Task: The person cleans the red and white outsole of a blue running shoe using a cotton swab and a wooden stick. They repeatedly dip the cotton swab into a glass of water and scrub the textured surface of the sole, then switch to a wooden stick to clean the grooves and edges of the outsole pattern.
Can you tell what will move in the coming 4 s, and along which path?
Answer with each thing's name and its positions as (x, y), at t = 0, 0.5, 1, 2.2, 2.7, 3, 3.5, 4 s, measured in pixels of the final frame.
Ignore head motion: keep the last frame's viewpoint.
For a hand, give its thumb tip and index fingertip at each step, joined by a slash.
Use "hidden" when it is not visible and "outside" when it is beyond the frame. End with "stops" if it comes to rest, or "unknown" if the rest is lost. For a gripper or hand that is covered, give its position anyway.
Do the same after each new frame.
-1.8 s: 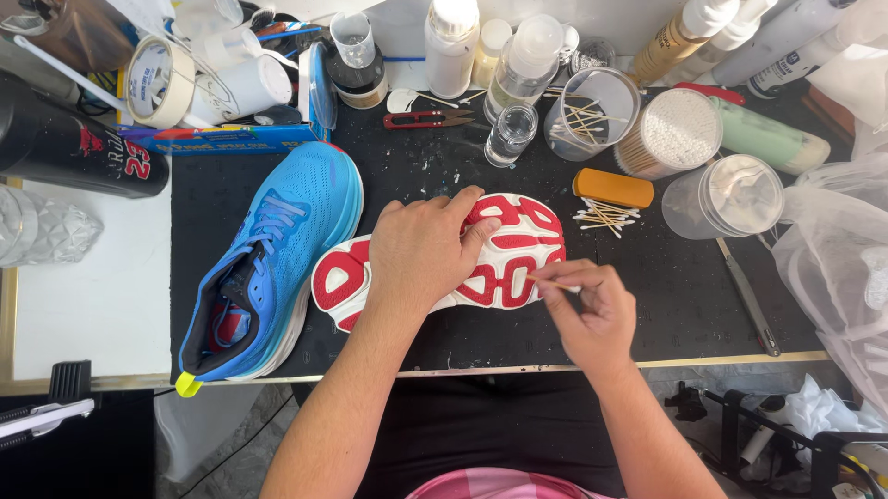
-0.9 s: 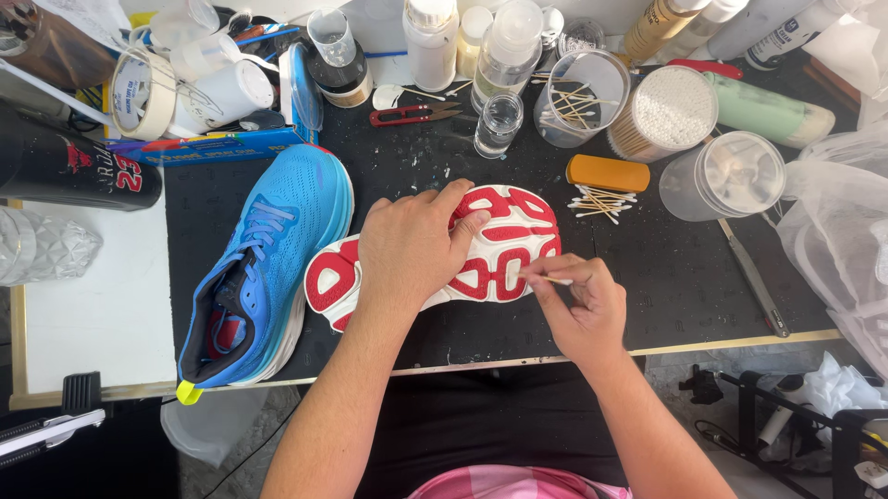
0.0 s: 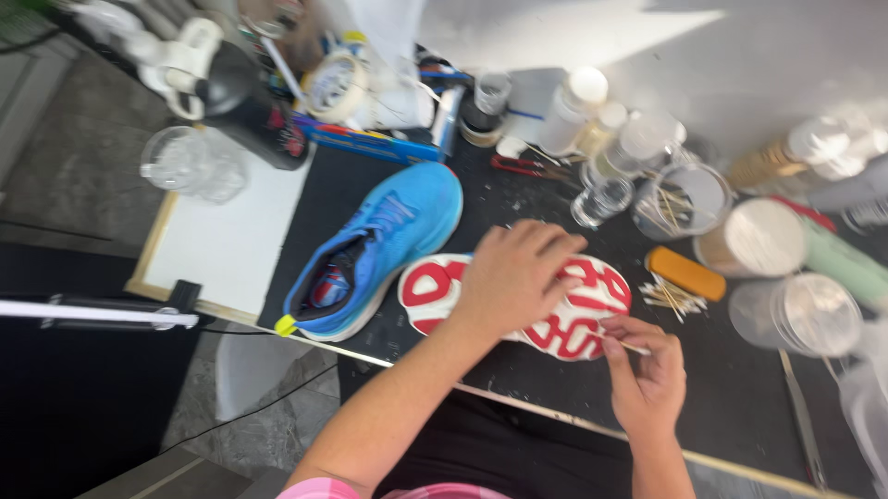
blue running shoe with red and white outsole showing: (513, 301) (481, 313) (481, 313) (518, 299) (511, 299) (513, 298) (511, 297) (520, 296)
wooden cotton swab: (624, 345) (631, 313) (629, 315) (618, 325) (613, 316) (593, 310) (587, 303) (655, 272)
left hand: (576, 282)/(581, 239) (565, 386)/(593, 350) (508, 319)/(518, 290) (523, 362)/(522, 261) (530, 358)/(530, 252) stops
right hand: (608, 340)/(627, 337) (610, 312)/(628, 309) (614, 313)/(629, 309) (611, 326)/(620, 321) (592, 304)/(595, 298) (573, 303)/(578, 295) (571, 297)/(573, 289) (658, 275)/(657, 271)

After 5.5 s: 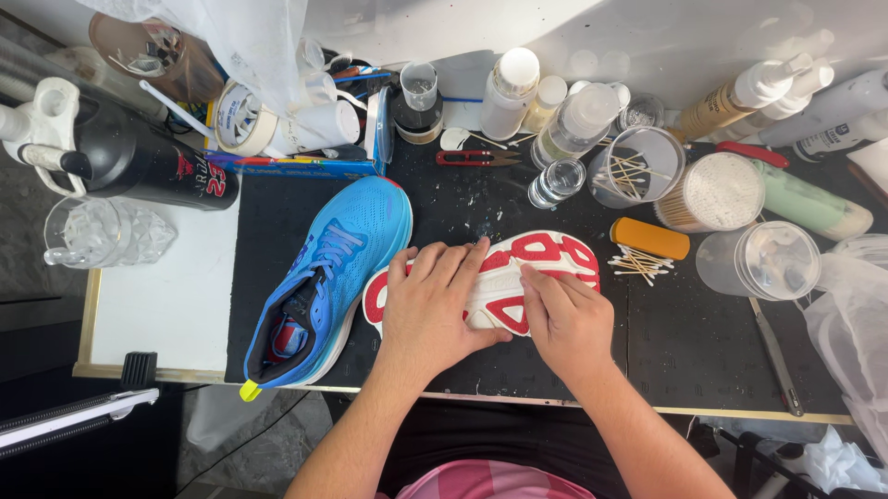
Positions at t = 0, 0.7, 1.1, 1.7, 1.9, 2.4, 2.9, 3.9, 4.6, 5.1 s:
wooden cotton swab: (533, 279) (526, 275) (533, 280) (612, 269) (685, 203) hidden hidden hidden hidden hidden
wooden cotton swab: hidden hidden hidden hidden hidden hidden (645, 268) (596, 156) (587, 173) (592, 250)
right hand: (528, 283)/(526, 268) (521, 278)/(523, 269) (529, 285)/(528, 279) (603, 267)/(610, 268) (675, 197)/(686, 194) (648, 275)/(652, 267) (669, 282)/(659, 266) (616, 155)/(615, 150) (596, 174)/(596, 166) (609, 255)/(610, 245)

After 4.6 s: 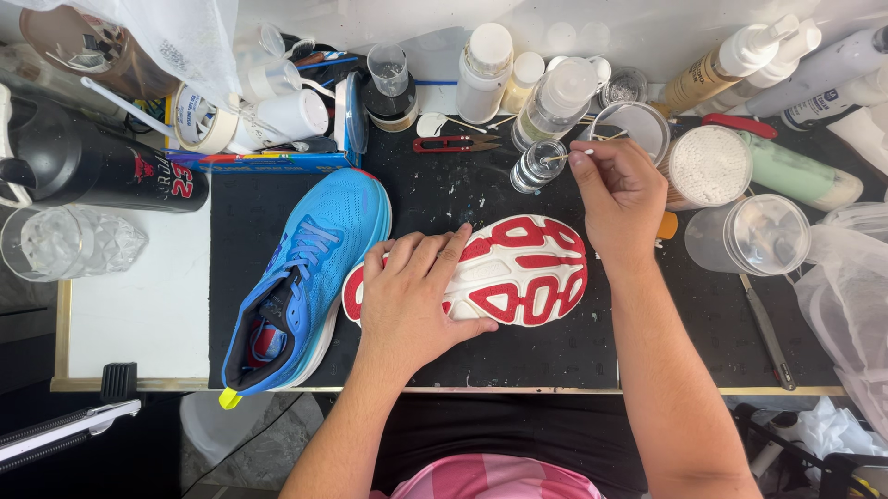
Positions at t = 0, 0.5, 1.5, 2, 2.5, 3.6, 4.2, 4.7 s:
wooden cotton swab: (566, 155) (575, 234) (554, 253) (550, 254) (542, 257) (550, 254) (552, 276) (554, 262)
left hand: (496, 336)/(463, 232) (494, 336)/(461, 230) (492, 335)/(464, 229) (495, 337)/(465, 231) (495, 336)/(467, 229) (494, 334)/(466, 228) (496, 337)/(467, 229) (533, 292)/(532, 248)
right hand: (575, 156)/(575, 148) (593, 238)/(593, 229) (554, 259)/(552, 250) (546, 262)/(547, 251) (540, 263)/(541, 252) (548, 261)/(547, 250) (538, 279)/(542, 270) (542, 271)/(544, 262)

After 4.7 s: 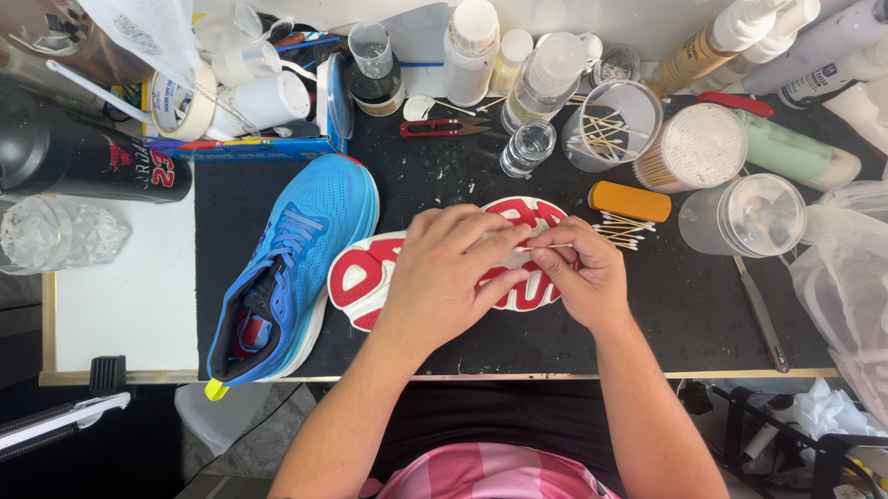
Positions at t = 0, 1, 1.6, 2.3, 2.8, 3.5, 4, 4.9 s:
wooden cotton swab: (545, 247) (554, 248) (540, 253) (582, 151) (551, 136) (563, 134) (563, 275) (554, 287)
left hand: (522, 276)/(520, 232) (488, 321)/(464, 203) (488, 317)/(460, 201) (490, 321)/(463, 202) (486, 317)/(461, 222) (487, 319)/(462, 218) (487, 317)/(466, 187) (488, 316)/(471, 192)
right hand: (533, 256)/(535, 247) (549, 249)/(546, 242) (550, 256)/(534, 247) (591, 158)/(589, 148) (559, 141)/(552, 129) (570, 156)/(562, 130) (555, 280)/(555, 269) (544, 288)/(546, 279)

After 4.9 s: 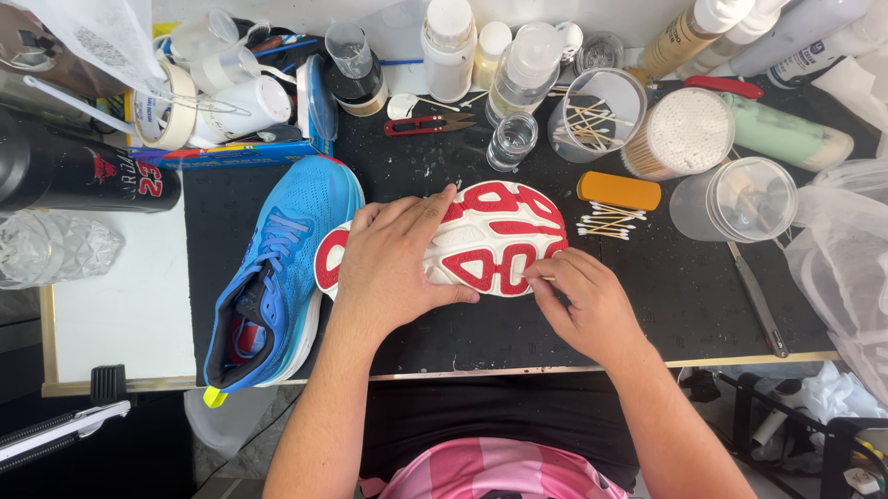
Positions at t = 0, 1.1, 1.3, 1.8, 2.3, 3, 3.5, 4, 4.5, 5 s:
blue running shoe with red and white outsole showing: (441, 245) (441, 244) (440, 244) (438, 247) (440, 246) (436, 243) (435, 248) (430, 252) (436, 256) (437, 228)
wooden cotton swab: (541, 277) (532, 289) (536, 282) (524, 286) (522, 281) (530, 283) (540, 247) (542, 248) (542, 242) (523, 222)
left hand: (475, 310)/(450, 185) (475, 311)/(450, 185) (477, 318)/(448, 190) (477, 316)/(446, 189) (477, 316)/(448, 187) (476, 314)/(447, 184) (462, 268)/(443, 255) (431, 243)/(428, 227) (344, 273)/(343, 266) (76, 268)/outside
right hand: (531, 279)/(532, 270) (531, 297)/(531, 288) (525, 281)/(530, 277) (518, 290)/(522, 290) (520, 286)/(524, 286) (526, 292)/(524, 283) (523, 247)/(524, 241) (527, 248)/(527, 243) (523, 244)/(524, 236) (499, 222)/(510, 222)

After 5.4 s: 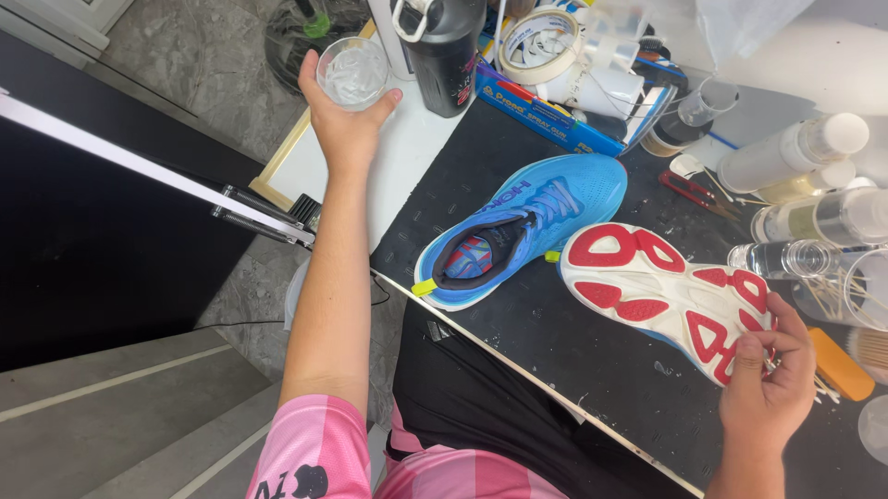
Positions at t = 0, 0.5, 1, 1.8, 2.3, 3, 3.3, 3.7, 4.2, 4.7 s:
blue running shoe with red and white outsole showing: (669, 291) (672, 294) (671, 289) (667, 291) (671, 297) (676, 287) (671, 286) (662, 292) (650, 298) (637, 312)
wooden cotton swab: (762, 355) (768, 358) (768, 358) (769, 362) (772, 366) (773, 361) (774, 358) (766, 361) (760, 361) (737, 372)
clear cut-glass drinking tumbler: (355, 79) (355, 155) (374, 419) outside outside outside (349, 153) (353, 101) (340, 106) (429, 144)
left hand: (397, 97)/(313, 56) (398, 179)/(323, 125) (419, 492)/(372, 334) outside outside outside/(433, 384) (405, 188)/(323, 110) (388, 113)/(321, 78) (372, 116)/(302, 87) (506, 288)/(469, 236)
right hand: (746, 334)/(751, 339) (752, 334)/(755, 339) (755, 332)/(756, 342) (756, 336)/(757, 343) (758, 339)/(759, 345) (764, 337)/(767, 347) (765, 341)/(764, 354) (759, 341)/(760, 350) (752, 347)/(756, 350) (725, 352)/(733, 356)

